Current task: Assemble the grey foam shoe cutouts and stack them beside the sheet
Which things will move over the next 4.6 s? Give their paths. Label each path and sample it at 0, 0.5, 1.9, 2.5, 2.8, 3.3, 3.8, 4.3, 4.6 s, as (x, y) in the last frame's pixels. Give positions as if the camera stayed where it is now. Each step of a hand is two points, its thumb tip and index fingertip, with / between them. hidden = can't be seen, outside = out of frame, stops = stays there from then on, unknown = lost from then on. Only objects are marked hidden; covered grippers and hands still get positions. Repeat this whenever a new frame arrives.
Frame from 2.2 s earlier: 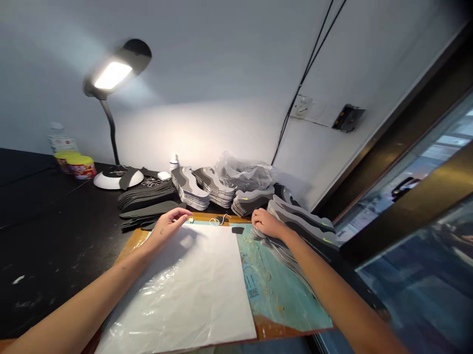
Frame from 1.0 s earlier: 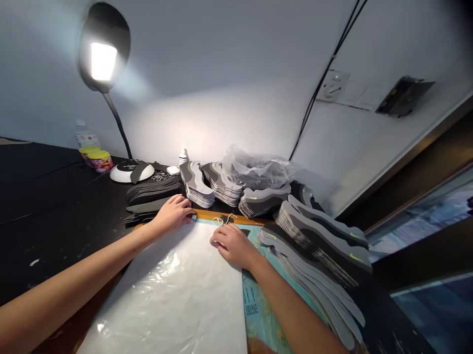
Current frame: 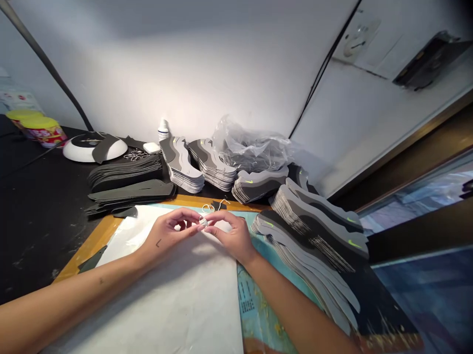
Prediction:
small white tape piece: (203, 223) (205, 226) (204, 227) (203, 226) (205, 230) (206, 234) (204, 233) (199, 223) (202, 223)
left hand: (203, 224)/(199, 220) (206, 227)/(207, 225) (204, 225)/(211, 222) (201, 230)/(215, 221) (203, 233)/(212, 226) (208, 238)/(209, 232) (210, 237)/(207, 235) (204, 221)/(202, 218) (204, 221)/(203, 223)
right hand: (203, 229)/(204, 219) (203, 230)/(207, 225) (206, 225)/(206, 224) (205, 227)/(205, 227) (210, 229)/(208, 230) (213, 236)/(212, 236) (212, 238)/(212, 237) (201, 235)/(201, 229) (205, 228)/(214, 211)

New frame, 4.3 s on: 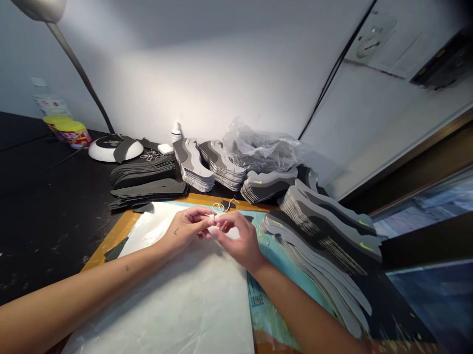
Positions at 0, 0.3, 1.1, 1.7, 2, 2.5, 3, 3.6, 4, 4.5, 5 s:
small white tape piece: (212, 219) (215, 220) (213, 224) (215, 222) (216, 224) (214, 228) (213, 227) (213, 219) (215, 222) (218, 225) (214, 234)
left hand: (216, 217)/(214, 215) (216, 218)/(215, 220) (215, 223)/(210, 224) (215, 223)/(217, 223) (215, 223)/(220, 226) (216, 229)/(220, 230) (215, 229)/(220, 228) (213, 221)/(214, 216) (215, 225)/(218, 216) (215, 229)/(215, 225) (210, 239)/(211, 235)
right hand: (214, 230)/(214, 225) (217, 224)/(226, 208) (215, 226)/(224, 211) (215, 227)/(224, 213) (214, 229)/(223, 215) (213, 231)/(217, 220) (214, 231)/(217, 221) (217, 222)/(212, 218) (218, 224)/(216, 220) (217, 228)/(218, 225) (217, 238)/(215, 234)

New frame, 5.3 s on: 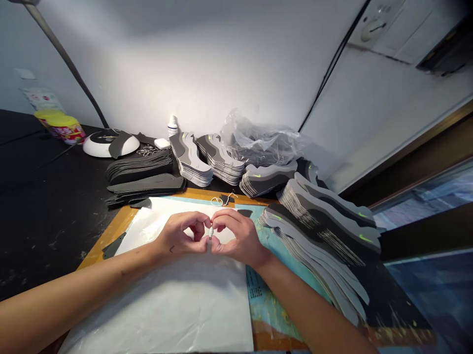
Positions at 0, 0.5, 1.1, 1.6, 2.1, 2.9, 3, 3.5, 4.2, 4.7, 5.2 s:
small white tape piece: (211, 233) (209, 235) (213, 218) (213, 220) (208, 222) (211, 227) (210, 225) (211, 219) (213, 214) (213, 221) (212, 226)
left hand: (205, 235)/(208, 231) (203, 235)/(206, 232) (209, 221)/(210, 216) (211, 223)/(209, 221) (206, 225)/(208, 221) (211, 234)/(207, 223) (210, 233)/(207, 222) (210, 224)/(209, 217) (210, 214)/(212, 210) (214, 225)/(211, 223) (210, 231)/(206, 229)
right hand: (216, 236)/(213, 232) (215, 238)/(210, 233) (216, 221)/(214, 216) (217, 224)/(212, 218) (215, 225)/(212, 220) (214, 228)/(212, 226) (214, 227)/(210, 224) (215, 224)/(211, 219) (216, 219)/(214, 212) (215, 220)/(215, 221) (216, 225)/(213, 227)

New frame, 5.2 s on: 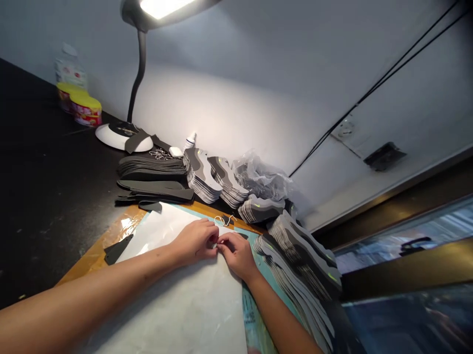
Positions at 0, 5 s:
right hand: (220, 244)/(217, 245) (238, 335)/(239, 308)

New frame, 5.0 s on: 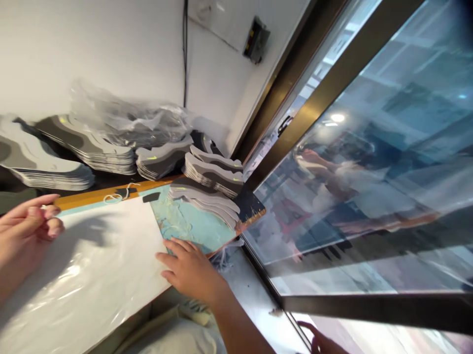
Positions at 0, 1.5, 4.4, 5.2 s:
right hand: (160, 272)/(157, 256) (70, 227)/(80, 221) (150, 195)/(140, 198) (102, 215)/(99, 216)

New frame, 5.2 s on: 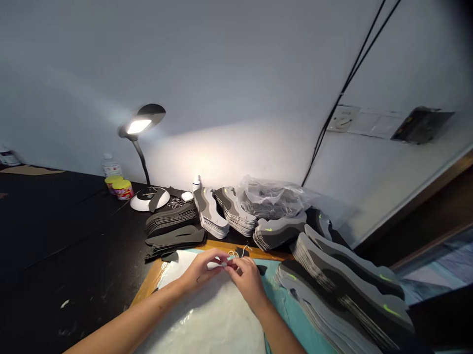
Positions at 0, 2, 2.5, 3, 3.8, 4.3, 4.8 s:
small white tape piece: (226, 264) (226, 268) (226, 268) (229, 263) (234, 254) stops
right hand: (227, 266)/(226, 266) (226, 270)/(230, 274) (227, 273)/(230, 276) (229, 271)/(230, 275) (236, 255)/(231, 263) (229, 264)/(231, 262) (230, 266)/(237, 259)

